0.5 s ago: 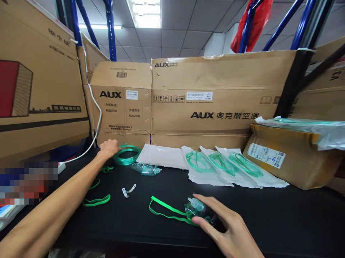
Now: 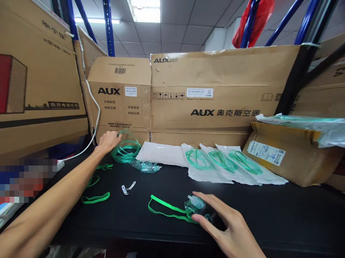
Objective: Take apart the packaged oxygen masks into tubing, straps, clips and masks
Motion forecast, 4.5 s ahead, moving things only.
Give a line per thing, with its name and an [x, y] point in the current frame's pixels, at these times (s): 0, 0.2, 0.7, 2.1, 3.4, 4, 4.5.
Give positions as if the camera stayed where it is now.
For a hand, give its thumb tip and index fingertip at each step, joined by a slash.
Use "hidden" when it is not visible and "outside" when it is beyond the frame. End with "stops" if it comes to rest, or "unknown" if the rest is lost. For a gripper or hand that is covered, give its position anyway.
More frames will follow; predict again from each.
clear oxygen mask with green strap: [198, 208] [198, 208] [199, 209] [236, 196] [236, 196] [247, 192] [209, 195]
coil of green tubing: [127, 146] [127, 142] [126, 137] [171, 202] [168, 212] [171, 211] [172, 211]
left hand: [122, 138]/[119, 136] [123, 137]/[120, 135] [120, 126]/[116, 124] [151, 188]/[152, 181] [156, 189]/[162, 184] [161, 187]/[163, 182] [161, 188]/[163, 184]
right hand: [195, 211]/[192, 193] [195, 211]/[192, 194] [195, 212]/[192, 194] [210, 200]/[202, 197] [232, 195]/[235, 176] [228, 183]/[233, 180] [201, 193]/[204, 183]

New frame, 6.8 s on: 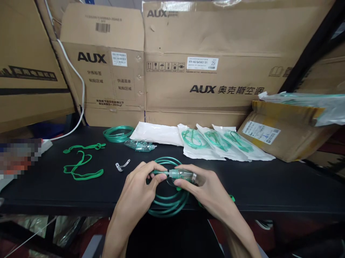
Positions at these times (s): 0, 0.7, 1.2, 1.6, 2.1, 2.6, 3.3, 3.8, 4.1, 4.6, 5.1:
right hand: [173, 180]/[174, 170] [174, 180]/[174, 171] [174, 178]/[174, 171] [174, 179]/[174, 170] [175, 178]/[174, 172] [174, 179]/[175, 174] [174, 180]/[174, 173] [173, 181]/[174, 172] [173, 180]/[173, 174] [175, 177]/[176, 173] [177, 175]/[179, 177]

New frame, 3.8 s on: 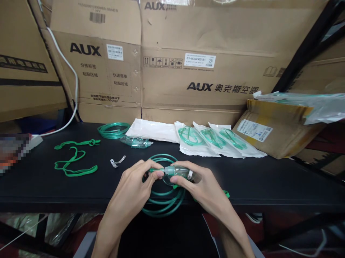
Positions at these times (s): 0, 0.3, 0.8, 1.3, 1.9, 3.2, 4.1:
left hand: [159, 169]/[162, 174] [159, 169]/[163, 174] [161, 168]/[166, 165] [160, 167]/[163, 168] [158, 168]/[163, 171] [162, 168]/[166, 166] [156, 169]/[162, 172]
right hand: [169, 176]/[169, 168] [169, 176]/[169, 169] [171, 172]/[172, 169] [173, 170]/[175, 172] [171, 174]/[174, 173] [173, 169]/[174, 171] [170, 172]/[172, 172]

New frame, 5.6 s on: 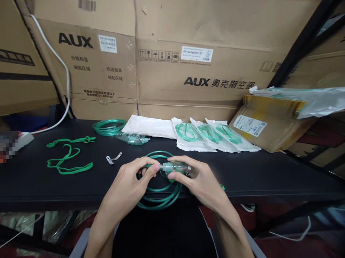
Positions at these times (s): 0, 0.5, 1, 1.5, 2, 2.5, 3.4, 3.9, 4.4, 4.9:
clear oxygen mask with green strap: [176, 169] [175, 170] [176, 169] [177, 169] [176, 169] [176, 170] [179, 159] [179, 158] [170, 143] [176, 155]
left hand: [158, 164]/[159, 172] [158, 166]/[159, 172] [159, 164]/[162, 167] [156, 164]/[160, 166] [155, 165]/[161, 169] [155, 166]/[161, 170] [159, 162]/[163, 150] [184, 168]/[181, 151] [175, 146]/[174, 136] [158, 208]/[158, 188]
right hand: [166, 174]/[166, 162] [166, 173]/[164, 166] [168, 167]/[166, 167] [167, 169]/[170, 167] [167, 170]/[170, 168] [166, 173]/[169, 168] [179, 153]/[184, 142] [201, 180]/[199, 182] [187, 206]/[179, 201] [185, 198]/[182, 194]

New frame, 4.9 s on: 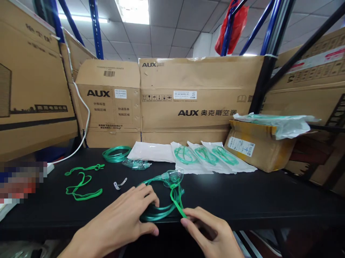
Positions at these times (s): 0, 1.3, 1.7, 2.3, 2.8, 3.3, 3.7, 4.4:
clear oxygen mask with green strap: [172, 178] [171, 181] [168, 179] [175, 177] [176, 177] [176, 178] [178, 181] [179, 180]
coil of green tubing: [160, 200] [169, 214] [172, 210] [177, 199] [177, 201] [178, 202] [179, 203] [178, 206]
empty white packaging pouch: [152, 151] [152, 151] [152, 151] [152, 151] [150, 151] [162, 150] [169, 161] [165, 158]
left hand: [158, 232]/[157, 211] [165, 183]/[163, 190] [161, 181]/[156, 195] [171, 162]/[168, 160] [166, 156]/[166, 151] [158, 149]/[160, 146] [166, 171]/[166, 170] [172, 172]/[176, 171]
right hand: [180, 219]/[178, 216] [189, 203]/[181, 204] [185, 202]/[181, 217] [193, 195]/[191, 208] [192, 196]/[189, 209] [194, 195]/[190, 210] [194, 197]/[193, 212] [191, 199]/[189, 213]

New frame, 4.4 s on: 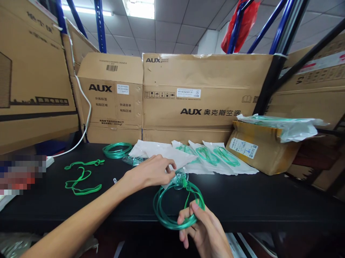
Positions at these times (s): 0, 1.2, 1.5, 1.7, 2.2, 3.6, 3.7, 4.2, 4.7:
clear oxygen mask with green strap: [180, 180] hidden hidden hidden hidden [186, 190] [186, 190] [189, 185] [187, 194]
coil of green tubing: [178, 206] hidden hidden hidden hidden [193, 224] [194, 225] [193, 218] [186, 222]
empty white packaging pouch: [167, 157] [169, 167] [170, 173] [167, 173] [168, 174] [166, 172] [166, 172] [163, 171] [162, 171]
left hand: [172, 171]/[177, 170] [170, 171]/[167, 175] [174, 181]/[176, 177] [181, 178]/[175, 182] [181, 173]/[181, 180] [177, 184]/[184, 184] [179, 180]/[182, 185] [179, 171]/[174, 179] [195, 189]/[177, 186]

